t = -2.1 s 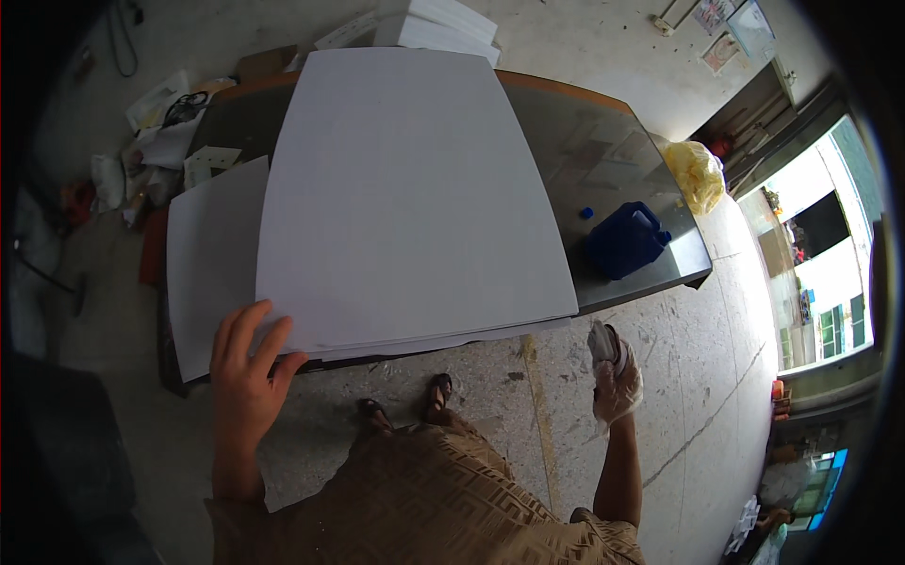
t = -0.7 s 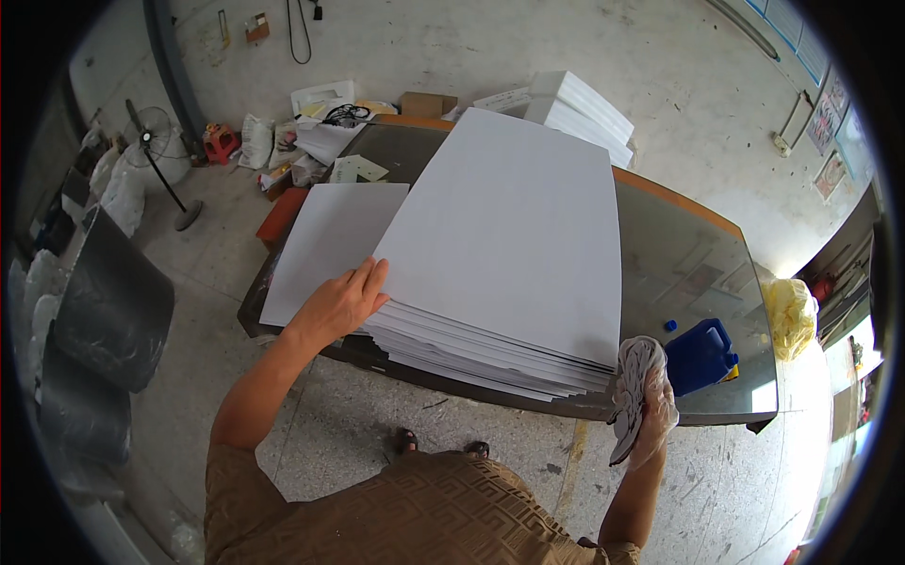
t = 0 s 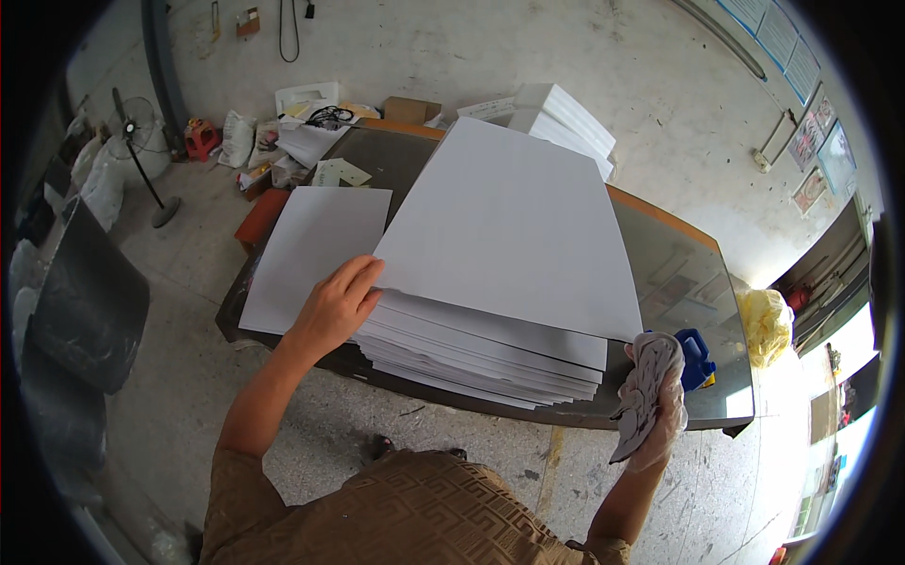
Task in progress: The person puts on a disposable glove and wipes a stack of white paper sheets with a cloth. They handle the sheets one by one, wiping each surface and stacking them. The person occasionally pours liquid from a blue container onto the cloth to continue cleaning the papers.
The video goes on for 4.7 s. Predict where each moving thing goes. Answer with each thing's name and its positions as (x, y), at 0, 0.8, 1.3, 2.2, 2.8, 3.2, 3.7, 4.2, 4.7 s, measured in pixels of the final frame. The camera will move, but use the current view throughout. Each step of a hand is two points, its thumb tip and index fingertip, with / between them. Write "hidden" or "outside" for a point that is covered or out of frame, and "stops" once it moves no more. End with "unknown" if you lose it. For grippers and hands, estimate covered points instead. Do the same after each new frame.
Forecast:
gray wiping cloth: (648, 388) (647, 401) (635, 427) (646, 438) (683, 513) (684, 445) (390, 261) (416, 248) (466, 118)
large white paper sheet: (516, 219) (440, 186) (283, 215) (316, 256) stops
left hand: (379, 293)/(378, 259) (340, 224)/(348, 212) (244, 298)/(246, 289) (410, 329)/(414, 278) (560, 532)/(597, 513) (499, 409)/(507, 399) (420, 354)/(420, 334) (438, 369)/(431, 339) (442, 388)/(433, 354)
right hand: (670, 371)/(656, 345) (685, 385)/(667, 354) (671, 413)/(659, 386) (691, 437)/(679, 401) (716, 517)/(714, 490) (709, 438)/(705, 418) (400, 286)/(394, 249) (420, 265)/(413, 230) (462, 119)/(475, 115)

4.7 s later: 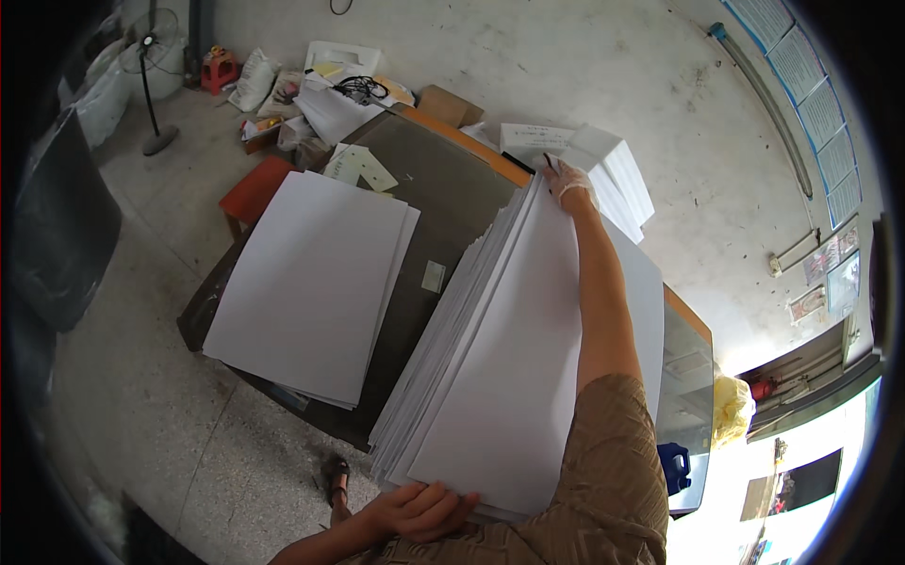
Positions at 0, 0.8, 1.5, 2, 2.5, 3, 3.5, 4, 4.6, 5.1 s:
gray wiping cloth: (547, 165) (552, 268) (544, 507) (617, 219) (580, 503) (641, 248) (622, 438) (655, 326) (646, 391) (626, 490)
large white paper sheet: (537, 332) (537, 332) (537, 332) (537, 332) (537, 332) (537, 332) (537, 332) (537, 332) (537, 332) (564, 355)
left hand: (475, 527)/(475, 497) (464, 528)/(459, 504) (459, 528)/(453, 497) (460, 532)/(448, 509) (448, 531)/(441, 496) (442, 539)/(429, 511) (441, 530)/(430, 493) (445, 530)/(425, 499) (438, 485)/(413, 458) (440, 473)/(428, 437)
right hand: (545, 167)/(557, 164) (553, 288)/(563, 261) (537, 519)/(544, 483) (607, 218)/(620, 215) (570, 514)/(585, 476) (634, 255)/(646, 248) (609, 454)/(627, 418) (647, 335)/(659, 317) (639, 404)/(652, 383) (637, 488)/(634, 475)

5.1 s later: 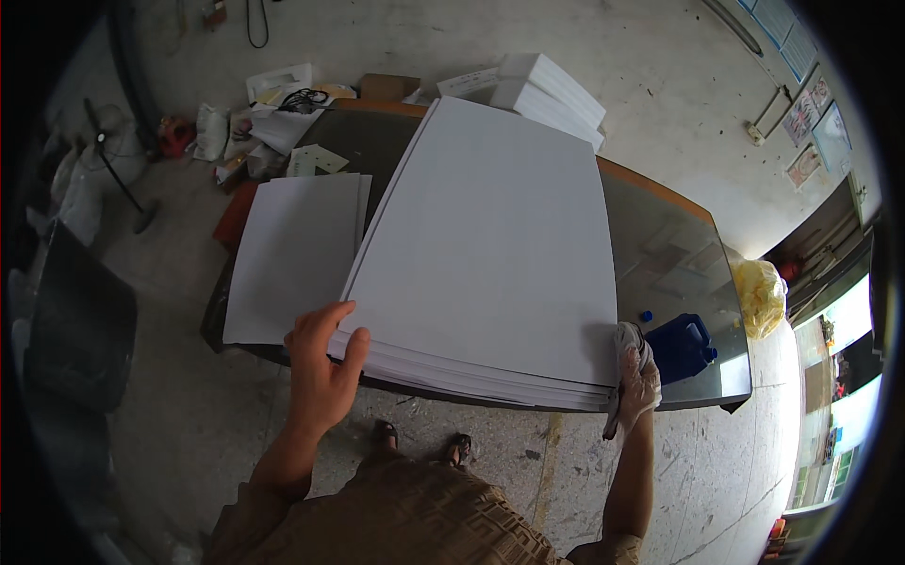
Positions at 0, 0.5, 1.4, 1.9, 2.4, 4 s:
gray wiping cloth: (625, 364) (638, 353) (666, 374) (658, 386) (370, 295) (444, 331)
large white paper sheet: (492, 233) (496, 218) (260, 224) (304, 267) stops
left hand: (364, 331)/(353, 307) (371, 285)/(387, 285) (236, 314)/(238, 305) (288, 352)/(287, 356) (395, 375)/(393, 364) (407, 403)/(391, 390)
right hand: (634, 358)/(631, 347) (651, 330)/(636, 319) (685, 362)/(680, 344) (658, 390)/(670, 361) (375, 324)/(371, 278) (463, 350)/(429, 311)

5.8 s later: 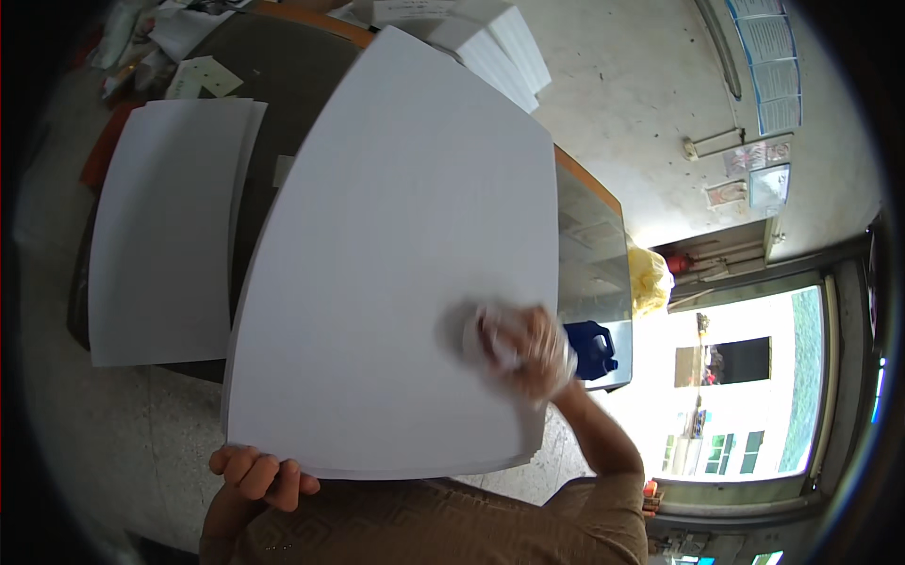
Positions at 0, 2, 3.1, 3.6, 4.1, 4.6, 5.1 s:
gray wiping cloth: (493, 338) (539, 442) (540, 437) (575, 450) (565, 446) (573, 439) (572, 441)
large white paper sheet: (403, 261) (419, 267) (407, 248) (421, 284) (412, 269) (250, 178) (130, 209)
left hand: (309, 493)/(287, 469) (234, 425)/(223, 396) (190, 392)/(176, 367) (302, 495)/(294, 469) (175, 444)/(177, 392) (112, 380)/(101, 322) (99, 327)/(95, 308)
right hand: (495, 351)/(496, 313) (559, 443)/(553, 420) (563, 428)/(546, 409) (620, 437)/(592, 406) (605, 440)/(583, 408) (613, 429)/(592, 397) (611, 432)/(597, 400)

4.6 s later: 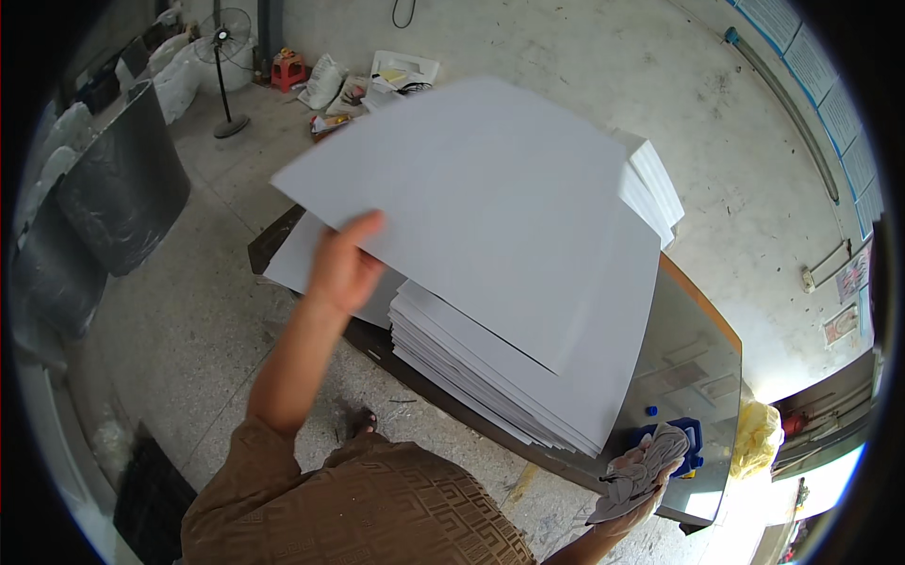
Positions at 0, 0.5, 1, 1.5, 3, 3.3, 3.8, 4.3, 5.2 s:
gray wiping cloth: (641, 470) (639, 478) (639, 440) (439, 276) (464, 359) (599, 188) (543, 298) (617, 238) (562, 427)
large white paper sheet: (474, 198) (358, 204) (375, 237) stops
left hand: (376, 214)/(380, 197) (297, 251)/(298, 242) (316, 293)/(308, 283) (441, 362)/(441, 346) (437, 383)/(424, 364) (440, 393)/(427, 373) (432, 383)/(423, 362) (424, 399)/(421, 368) (408, 389)/(406, 359)
right hand: (679, 460)/(666, 432) (677, 468)/(671, 441) (649, 439)/(664, 418) (442, 302)/(451, 261) (476, 380)/(474, 345) (592, 194)/(605, 186) (541, 328)/(547, 294) (610, 249)/(624, 233) (564, 441)/(569, 409)

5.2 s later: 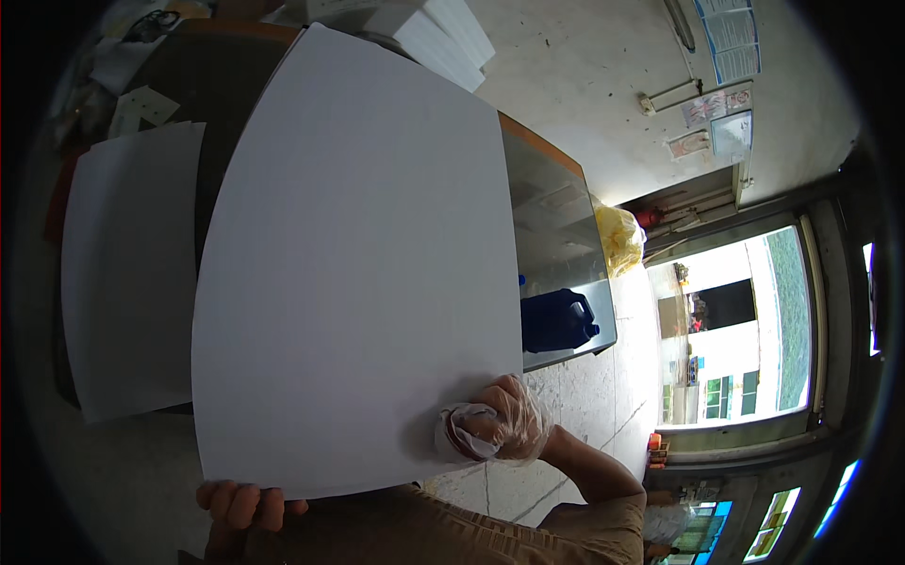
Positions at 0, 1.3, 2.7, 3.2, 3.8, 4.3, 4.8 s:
gray wiping cloth: (464, 431) (542, 445) (536, 414) (538, 399) (563, 427) (235, 429) (236, 354)
large white paper sheet: (361, 261) (361, 261) (372, 231) (32, 240) (120, 281) (104, 299) (104, 299)
left hand: (298, 513)/(268, 491) (231, 459)/(201, 442) (326, 427)/(329, 375) (75, 406)/(70, 386) (150, 393)/(153, 397) (292, 458)/(285, 459) (317, 470)/(306, 474)
right hand: (471, 435)/(463, 417) (537, 461)/(549, 428) (538, 428)/(542, 383) (554, 400)/(553, 380) (565, 437)/(589, 397) (270, 448)/(227, 413) (260, 382)/(222, 340)

